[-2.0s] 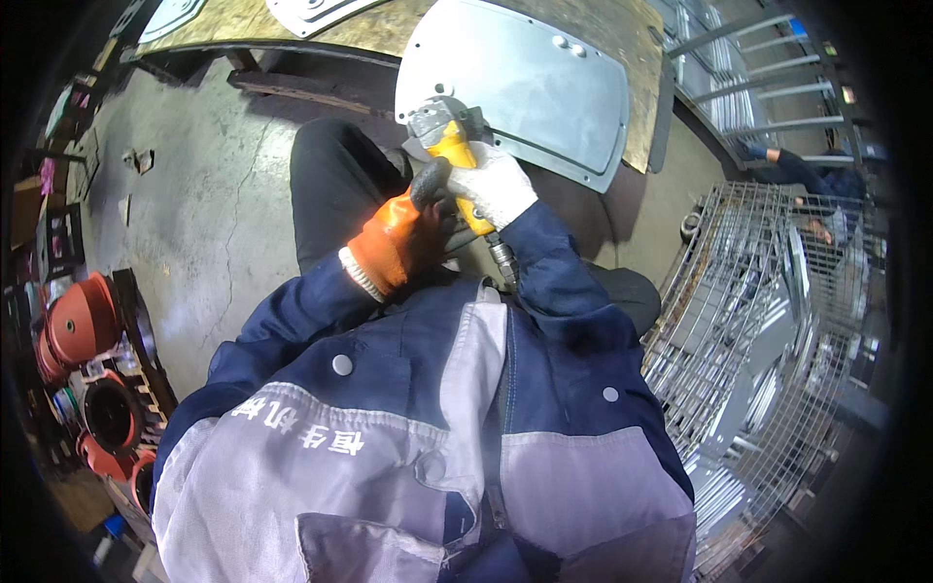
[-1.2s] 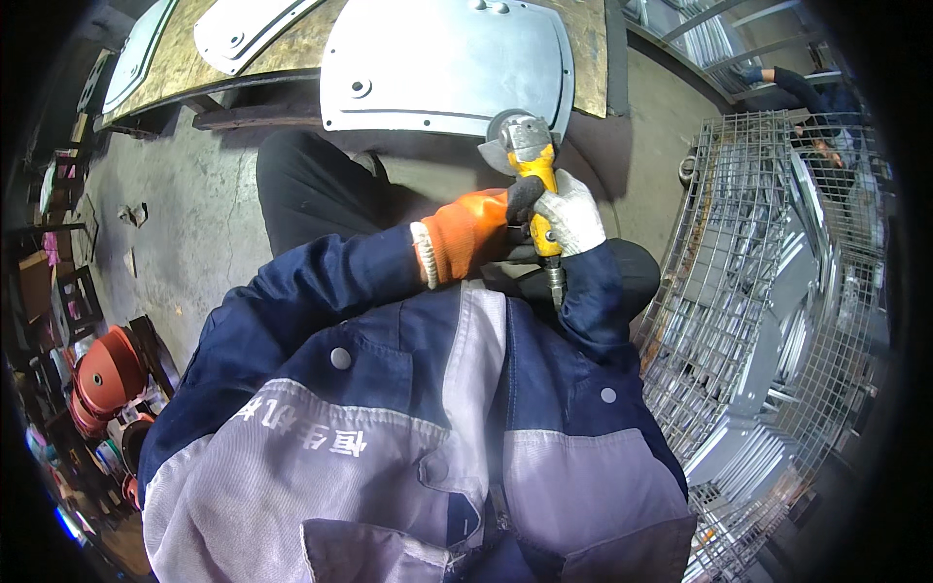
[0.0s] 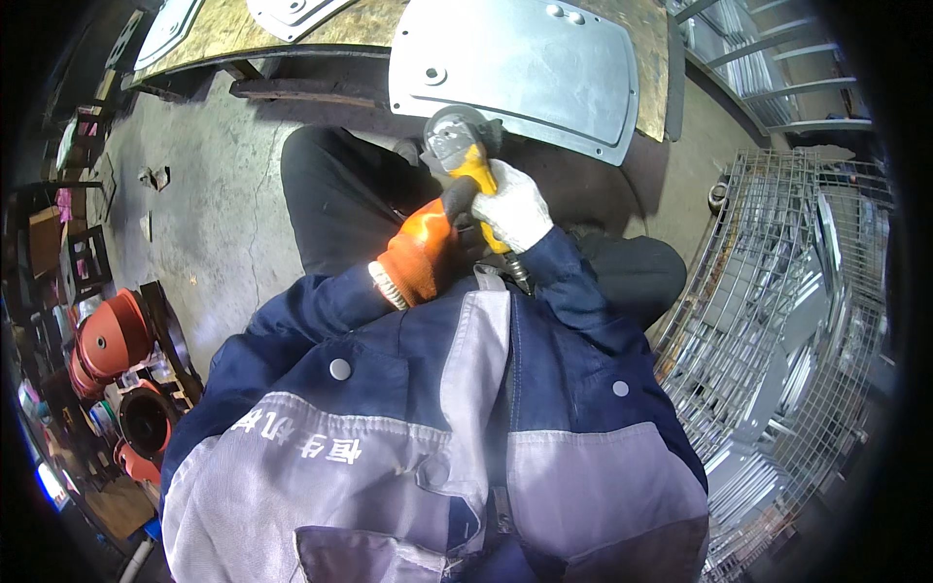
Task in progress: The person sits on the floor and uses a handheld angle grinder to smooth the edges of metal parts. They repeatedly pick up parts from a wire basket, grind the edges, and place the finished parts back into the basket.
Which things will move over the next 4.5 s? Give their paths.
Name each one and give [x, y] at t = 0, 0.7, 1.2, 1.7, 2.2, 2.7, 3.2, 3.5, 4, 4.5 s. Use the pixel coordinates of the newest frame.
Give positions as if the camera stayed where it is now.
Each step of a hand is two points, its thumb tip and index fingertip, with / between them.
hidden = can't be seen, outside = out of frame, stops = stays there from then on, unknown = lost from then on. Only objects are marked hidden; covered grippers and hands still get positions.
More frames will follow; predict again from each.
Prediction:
yellow pneumatic angle grinder: [474, 175] [566, 203] [676, 247] [666, 246] [656, 241] [510, 169] [463, 151] [568, 178] [410, 171] [497, 192]
silver metal cover plate: [515, 70] [515, 70] [515, 70] [462, 72] [486, 42] [480, 57] stops
left hand: [479, 221]/[489, 193] [571, 219]/[574, 238] [578, 130]/[595, 145] [444, 109]/[445, 141] [390, 69]/[399, 55] [404, 161]/[417, 156] [457, 169]/[482, 181] [568, 191]/[573, 213] [438, 226]/[433, 187] [505, 242]/[517, 215]
right hand: [469, 197]/[473, 180] [552, 230]/[558, 205] [677, 253]/[667, 237] [666, 248]/[658, 237] [660, 261]/[643, 232] [498, 201]/[500, 172] [462, 181]/[457, 154] [560, 203]/[563, 173] [414, 197]/[414, 177] [487, 221]/[497, 190]

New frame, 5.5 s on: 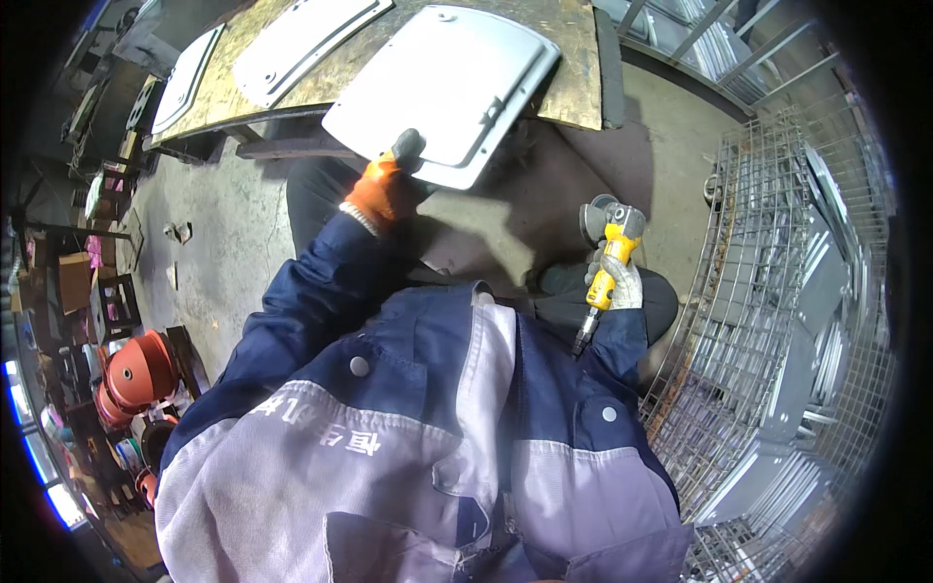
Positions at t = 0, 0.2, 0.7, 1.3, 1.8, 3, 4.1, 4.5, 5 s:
yellow pneumatic angle grinder: [614, 249] [617, 254] [519, 202] [462, 159] [531, 144] [449, 178] [626, 215] [562, 193] [522, 199]
silver metal cover plate: [442, 92] [479, 87] [467, 75] [467, 75] [467, 75] [467, 75] [475, 71] [444, 78] [448, 73]
left hand: [429, 161]/[424, 140] [388, 107]/[403, 114] [426, 203]/[437, 196] [446, 159]/[477, 176] [525, 146]/[543, 169] [468, 181]/[480, 179] [471, 121]/[489, 121] [421, 157]/[432, 150] [403, 120]/[432, 128]
right hand: [601, 257]/[601, 241] [606, 265]/[605, 247] [502, 228]/[509, 209] [456, 184]/[460, 167] [534, 168]/[523, 148] [445, 194]/[452, 187] [619, 232]/[614, 207] [547, 215]/[551, 199] [508, 221]/[525, 206]

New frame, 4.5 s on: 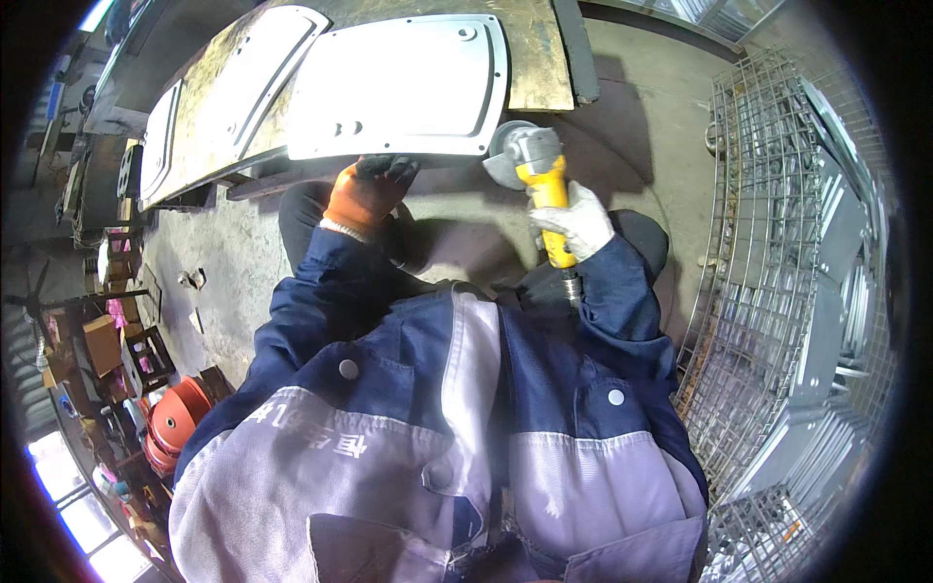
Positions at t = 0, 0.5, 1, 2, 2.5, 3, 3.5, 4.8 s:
yellow pneumatic angle grinder: [544, 187] [505, 200] [627, 181] [601, 165] [525, 54] [485, 33] stops
silver metal cover plate: [399, 87] [401, 83] [361, 84] [230, 82] [230, 82] [230, 82] [230, 82] hidden
left hand: [396, 174]/[405, 164] [366, 144]/[399, 143] [380, 138]/[361, 104] [417, 159]/[450, 147] [474, 254]/[473, 242] [476, 226]/[472, 226] [498, 247]/[497, 250] [476, 221]/[477, 219]
right hand: [530, 216]/[533, 195] [491, 229]/[509, 206] [630, 190]/[613, 168] [593, 179]/[579, 157] [516, 74]/[526, 65] [544, 48]/[556, 41] [641, 347]/[651, 351] [772, 416]/[787, 431]

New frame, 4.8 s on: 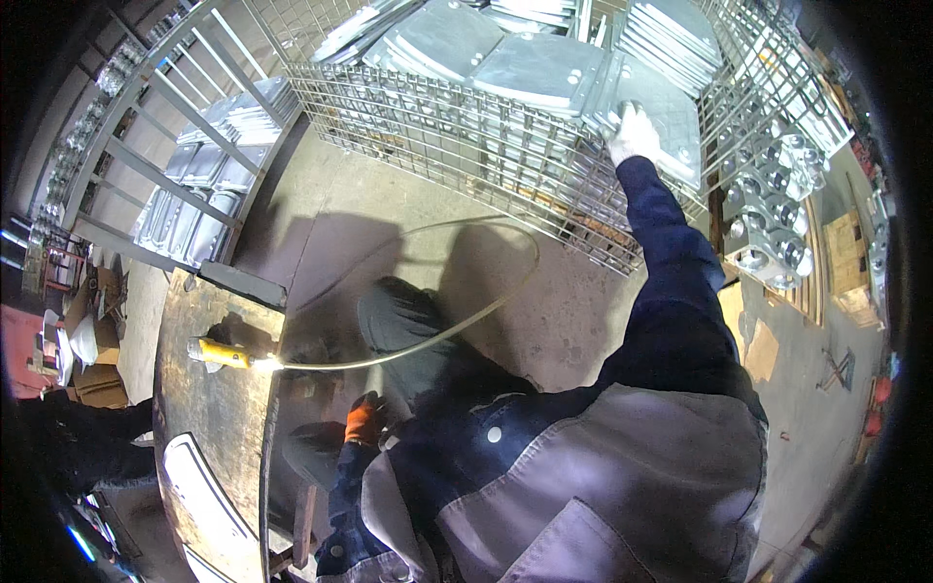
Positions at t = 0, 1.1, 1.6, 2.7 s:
right hand: [605, 131]/[624, 108] [635, 64]/[639, 65] [572, 96]/[577, 90] [246, 360]/[235, 344]

